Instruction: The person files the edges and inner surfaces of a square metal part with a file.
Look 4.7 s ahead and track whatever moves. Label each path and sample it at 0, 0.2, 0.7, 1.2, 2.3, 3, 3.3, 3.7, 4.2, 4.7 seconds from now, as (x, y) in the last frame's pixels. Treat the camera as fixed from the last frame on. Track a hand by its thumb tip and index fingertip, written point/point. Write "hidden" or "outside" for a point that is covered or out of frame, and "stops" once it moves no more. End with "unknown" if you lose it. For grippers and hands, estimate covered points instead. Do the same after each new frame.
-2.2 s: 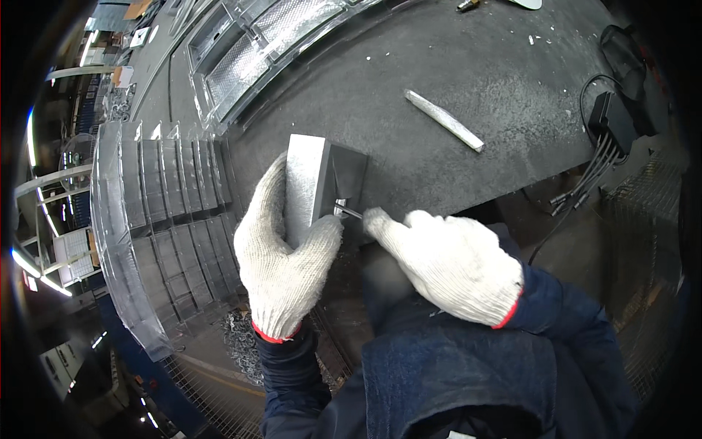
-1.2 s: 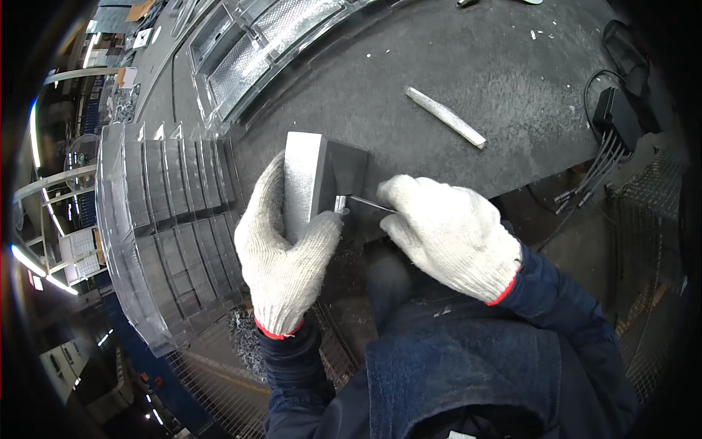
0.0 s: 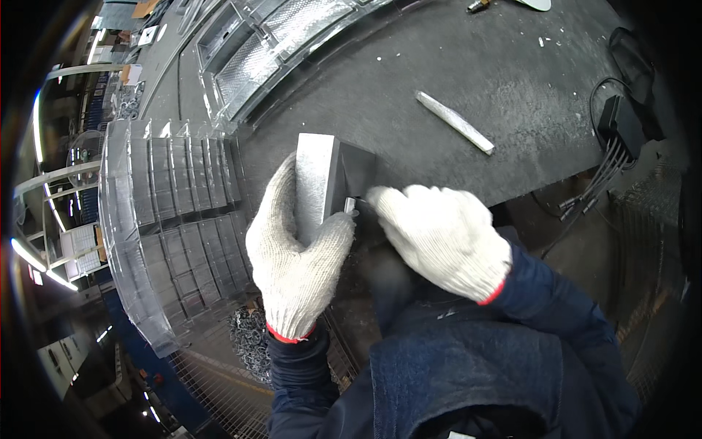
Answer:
square metal reflector housing: (332, 187) (334, 188) (330, 186) (334, 190) (298, 184) (336, 179) (340, 168) (342, 170) (345, 176) (348, 177)
flat metal hand file: (363, 201) (365, 212) (365, 211) (366, 213) (409, 199) (367, 105) (344, 60) (420, 206) (374, 184) (374, 197)
left hand: (343, 213)/(293, 156) (339, 214)/(291, 158) (340, 212)/(291, 159) (346, 215)/(297, 158) (292, 201)/(252, 172) (341, 221)/(287, 170) (327, 204)/(281, 160) (346, 213)/(284, 178) (347, 216)/(289, 182) (348, 216)/(291, 181)
right hand: (396, 227)/(393, 211) (401, 236)/(397, 219) (403, 234)/(399, 220) (404, 237)/(401, 218) (447, 213)/(434, 202) (361, 104)/(359, 79) (381, 110)/(381, 83) (454, 235)/(444, 207) (412, 210)/(393, 180) (408, 224)/(393, 196)

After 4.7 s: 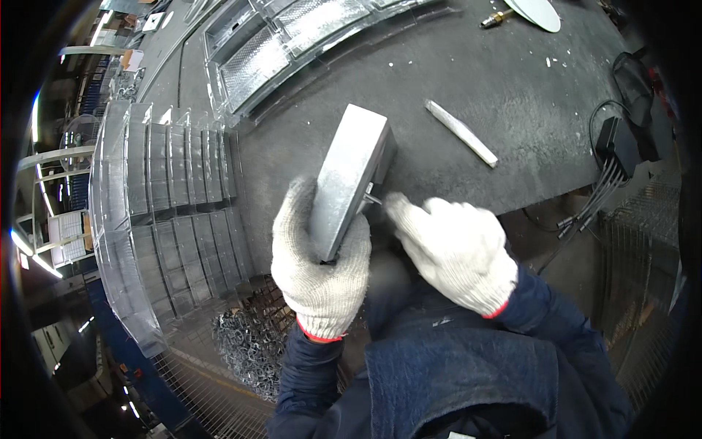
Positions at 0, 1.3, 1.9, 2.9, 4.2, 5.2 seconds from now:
square metal reflector housing: (352, 179) (330, 173) (320, 158) (329, 158) stops
flat metal hand file: (376, 201) (460, 73) (468, 91) stops
white sanding stick: (462, 132) (462, 132) (430, 180) (371, 189) (364, 187) (374, 189)
left hand: (348, 219)/(294, 179) (353, 218)/(304, 192) (326, 193)/(269, 145) (317, 197)/(268, 151) (319, 197)/(269, 155) (328, 198)/(271, 157)
right hand: (408, 230)/(395, 202) (484, 122)/(485, 93) (455, 199)/(446, 169) (402, 207)/(389, 189) (385, 207)/(375, 183) (394, 206)/(384, 178)

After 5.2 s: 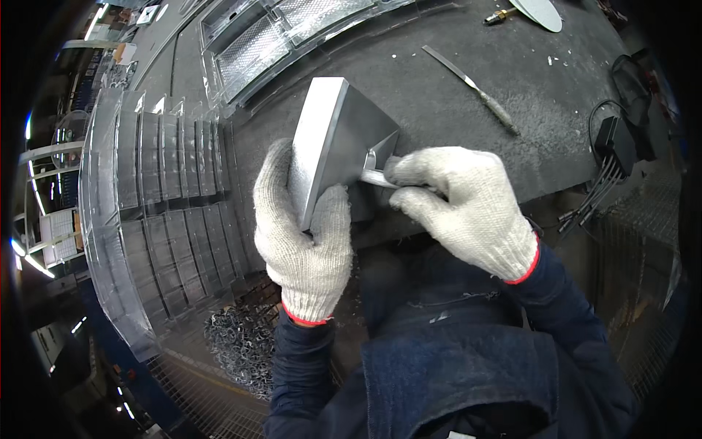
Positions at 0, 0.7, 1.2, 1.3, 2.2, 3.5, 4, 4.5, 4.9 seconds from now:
square metal reflector housing: (338, 150) (350, 153) (333, 151) (331, 154) (352, 128) (364, 123) (372, 139) (323, 168) (330, 167)
white sanding stick: (382, 180) (387, 189) (373, 180) (367, 181) (364, 168) hidden (391, 188) (371, 224) (360, 197)
left hand: (332, 190)/(273, 146) (345, 195)/(289, 149) (345, 194)/(262, 165) (347, 206)/(278, 181) (346, 131)/(319, 91) (377, 138)/(329, 85) (378, 160)/(338, 102) (320, 213)/(256, 148) (329, 220)/(256, 155)
right hand: (400, 199)/(390, 170) (401, 213)/(397, 188) (394, 202)/(390, 179) (395, 202)/(388, 180) (382, 173)/(378, 162) (391, 179)/(385, 174) (408, 199)/(404, 190) (393, 240)/(392, 229) (378, 213)/(378, 202)

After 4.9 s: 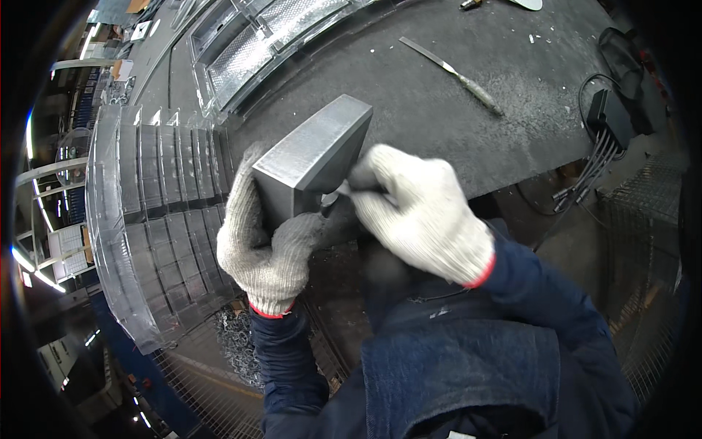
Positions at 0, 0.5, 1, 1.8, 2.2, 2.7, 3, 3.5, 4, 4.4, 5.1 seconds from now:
square metal reflector housing: (313, 162) (323, 174) (317, 157) (322, 144) (340, 135) (350, 131) (348, 126) (346, 136) (343, 142) (337, 154) (295, 174)
white sanding stick: (344, 190) (349, 214) (346, 184) (349, 180) (354, 176) (374, 187) (373, 188) (371, 174) (369, 161) (364, 165) (322, 180)
left hand: (315, 213)/(245, 157) (335, 221)/(258, 160) (323, 205)/(254, 142) (323, 162)/(273, 115) (328, 132)/(297, 98) (364, 141)/(322, 94) (354, 139)/(327, 98) (349, 138)/(327, 93) (336, 136)/(313, 94) (330, 131)/(310, 91) (253, 155)/(246, 137)
right hand: (362, 203)/(362, 193) (367, 215)/(362, 205) (356, 192)/(354, 179) (358, 192)/(360, 174) (368, 177)/(365, 162) (389, 192)/(392, 179) (388, 190)/(389, 180) (384, 169)/(380, 157) (393, 171)/(385, 160) (380, 178)/(386, 168) (348, 209)/(336, 182)

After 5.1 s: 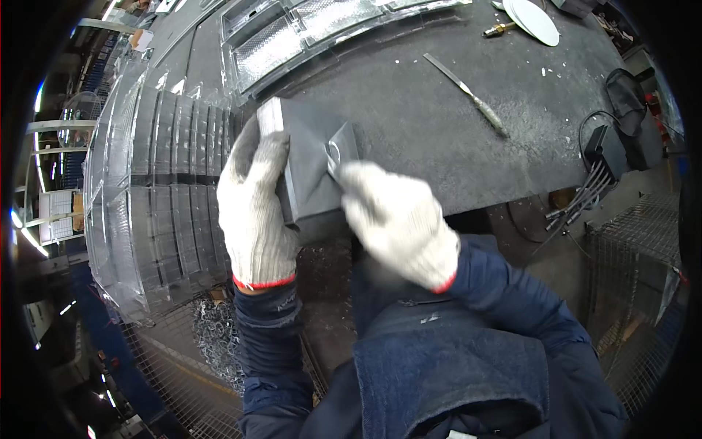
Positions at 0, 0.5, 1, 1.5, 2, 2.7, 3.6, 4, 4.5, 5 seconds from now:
square metal reflector housing: (310, 162) (298, 182) (300, 182) (315, 162) (298, 178) (323, 170) (324, 168) (325, 162) (346, 166) (33, 193)
white sanding stick: (336, 172) (330, 218) (336, 217) (366, 190) (369, 183) (332, 175) (376, 198) (341, 173) (365, 165) (428, 140)
left hand: (277, 136)/(267, 120) (253, 173)/(242, 155) (257, 172)/(244, 154) (253, 173)/(269, 120) (229, 172)/(243, 161) (285, 140)/(292, 122) (297, 134)/(294, 107) (301, 132)/(298, 105) (327, 119)/(320, 101) unknown
right hand: (356, 204)/(349, 176) (356, 250)/(347, 221) (363, 249)/(349, 216) (388, 205)/(379, 181) (411, 207)/(384, 180) (364, 195)/(343, 182) (410, 212)/(383, 192) (382, 188)/(357, 173) (402, 192)/(371, 171) (461, 169)/(444, 143)

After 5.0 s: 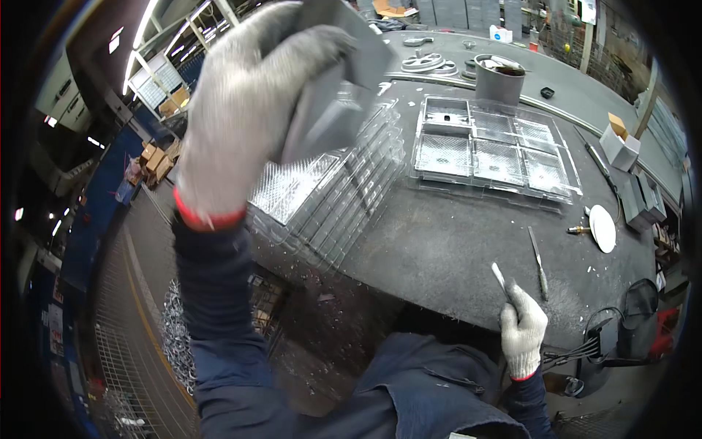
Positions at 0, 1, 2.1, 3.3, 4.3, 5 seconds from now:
flat metal hand file: (539, 261) (539, 261) (539, 261) (537, 261) (443, 285) (442, 276)
square metal reflector housing: (446, 113) (446, 113) (449, 125) (422, 227) (411, 265) (406, 262)
left hand: (330, 42)/(319, 26) (464, 92)/(449, 83) (430, 128)/(424, 110) (421, 260)/(404, 229) (412, 304)/(405, 283) (406, 302)/(396, 277)
right hand: (510, 306)/(511, 285) (498, 306)/(502, 280) (506, 313)/(511, 287) (539, 290)/(543, 267) (456, 318)/(453, 293) (449, 297)/(451, 276)

